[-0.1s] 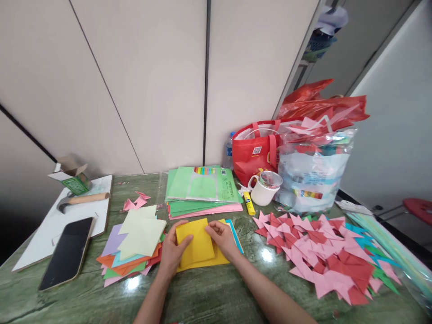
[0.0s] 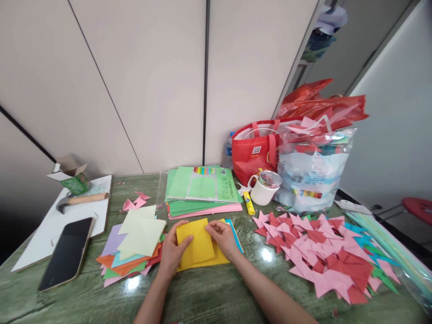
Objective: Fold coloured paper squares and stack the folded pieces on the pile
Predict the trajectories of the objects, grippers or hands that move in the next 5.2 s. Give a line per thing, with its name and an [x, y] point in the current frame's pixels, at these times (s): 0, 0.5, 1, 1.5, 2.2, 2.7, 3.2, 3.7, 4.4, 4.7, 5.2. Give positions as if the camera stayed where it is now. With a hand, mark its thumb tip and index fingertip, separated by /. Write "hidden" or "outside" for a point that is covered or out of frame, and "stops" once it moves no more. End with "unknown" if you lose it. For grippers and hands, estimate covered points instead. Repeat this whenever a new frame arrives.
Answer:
yellow paper sheet: [196, 242] [196, 243] [197, 245] [196, 246] [194, 245] [201, 238] [204, 236] stops
left hand: [193, 236]/[186, 223] [194, 237]/[188, 224] [193, 235]/[187, 223] [191, 234]/[188, 227] [188, 232]/[184, 226] [197, 237]/[189, 221] [205, 245]/[200, 229] [206, 246]/[200, 231] [207, 247]/[203, 235] stops
right hand: [206, 227]/[207, 230] [207, 227]/[207, 230] [208, 228]/[209, 232] [207, 229]/[209, 235] [206, 230]/[207, 227] [210, 236]/[210, 233] [213, 236]/[213, 232] [214, 237]/[214, 232] [217, 233]/[216, 227] [218, 232]/[217, 225] [218, 232]/[221, 218]

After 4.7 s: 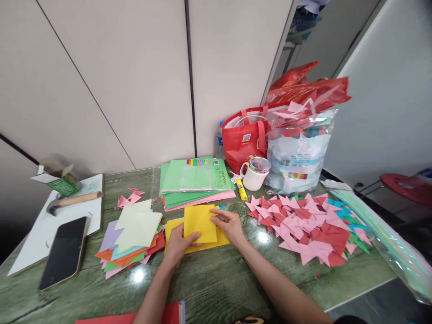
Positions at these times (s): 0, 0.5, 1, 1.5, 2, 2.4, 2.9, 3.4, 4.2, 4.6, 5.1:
yellow paper sheet: [200, 224] [199, 222] [198, 226] [198, 228] [198, 228] [198, 231] [198, 233] [198, 228] [200, 223] [201, 220] [202, 218]
left hand: [202, 233]/[199, 224] [202, 233]/[198, 224] [198, 231]/[197, 221] [192, 230]/[195, 225] [188, 226]/[189, 229] [185, 222]/[186, 226] [182, 221]/[185, 221] [184, 221]/[185, 232] [190, 223]/[183, 239] [193, 226]/[198, 230] [195, 227]/[198, 232]
right hand: [211, 219]/[210, 212] [211, 219]/[214, 206] [208, 222]/[211, 225] [207, 224]/[211, 227] [208, 223]/[212, 226] [207, 224]/[213, 227] [207, 225]/[211, 228] [208, 222]/[213, 226] [211, 219]/[214, 221] [213, 217]/[215, 219] [214, 215]/[216, 218]

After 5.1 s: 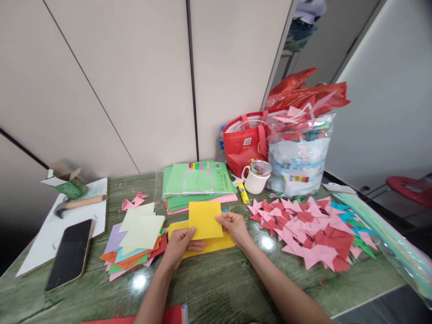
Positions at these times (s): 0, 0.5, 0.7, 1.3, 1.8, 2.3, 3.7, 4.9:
yellow paper sheet: [205, 221] [205, 220] [205, 221] [212, 265] [212, 271] [211, 267] [132, 221] [140, 224]
yellow paper sheet: [210, 245] [210, 245] [210, 245] [210, 245] [210, 245] [210, 245] [210, 245] [199, 225]
left hand: [198, 230]/[201, 234] [198, 229]/[199, 234] [194, 227]/[198, 228] [203, 245]/[189, 253] [208, 244]/[194, 253] [204, 242]/[189, 249] [147, 231]/[146, 232] [201, 233]/[203, 241]
right hand: [216, 218]/[219, 220] [217, 218]/[219, 220] [216, 221]/[218, 222] [212, 236]/[208, 225] [208, 244]/[205, 244] [219, 233]/[217, 233] [208, 236]/[207, 230] [203, 257]/[196, 237]

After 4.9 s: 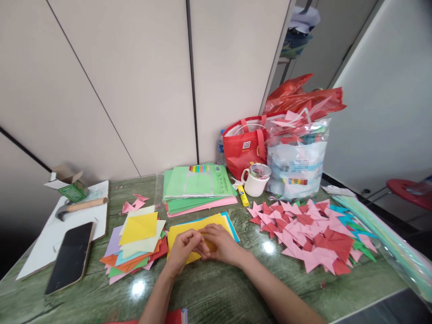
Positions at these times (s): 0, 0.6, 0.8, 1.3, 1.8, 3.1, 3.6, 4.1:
yellow paper sheet: [199, 227] [195, 236] [195, 237] [191, 234] [205, 247] [234, 263] [228, 249] [201, 253]
left hand: [201, 235]/[204, 243] [214, 276]/[221, 277] [215, 286]/[227, 282] [192, 235]/[196, 227] [195, 230]/[190, 214] [208, 223]/[204, 219] [205, 222]/[201, 214] [190, 226]/[188, 216]
right hand: [203, 260]/[197, 240] [203, 247]/[203, 249] [207, 238]/[206, 241] [205, 246]/[203, 246] [207, 236]/[204, 230] unknown

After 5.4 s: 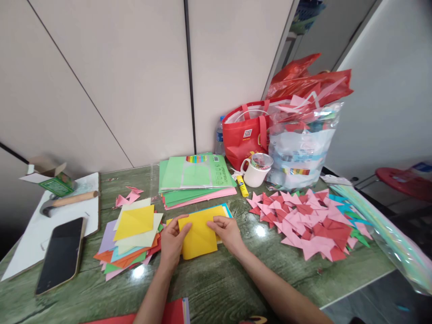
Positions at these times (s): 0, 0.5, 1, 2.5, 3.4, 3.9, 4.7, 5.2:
left hand: [192, 225]/[188, 216] [194, 229]/[194, 222] [193, 229]/[195, 222] [198, 235]/[197, 223] [200, 235]/[199, 226] [194, 231]/[197, 226] [188, 226]/[188, 232] [184, 224]/[185, 230]
right hand: [208, 223]/[209, 228] [209, 224]/[211, 228] [210, 225]/[212, 227] [209, 225]/[213, 218] [209, 228]/[210, 222] [210, 227]/[212, 225] [209, 228]/[216, 228] [207, 230]/[214, 230]

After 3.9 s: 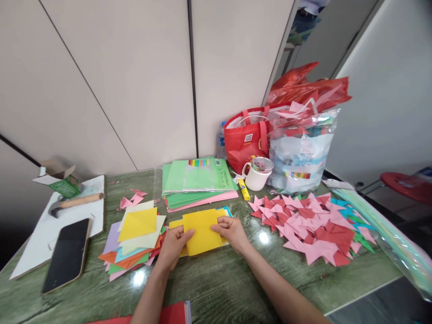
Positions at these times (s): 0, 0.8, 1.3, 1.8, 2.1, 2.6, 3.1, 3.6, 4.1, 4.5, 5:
left hand: [196, 232]/[200, 227] [190, 227]/[190, 234] [187, 225]/[188, 232] [183, 223]/[187, 222] [183, 223]/[187, 223] [188, 225]/[188, 229] [187, 225]/[187, 230] [196, 232]/[198, 225] [197, 235]/[201, 228] stops

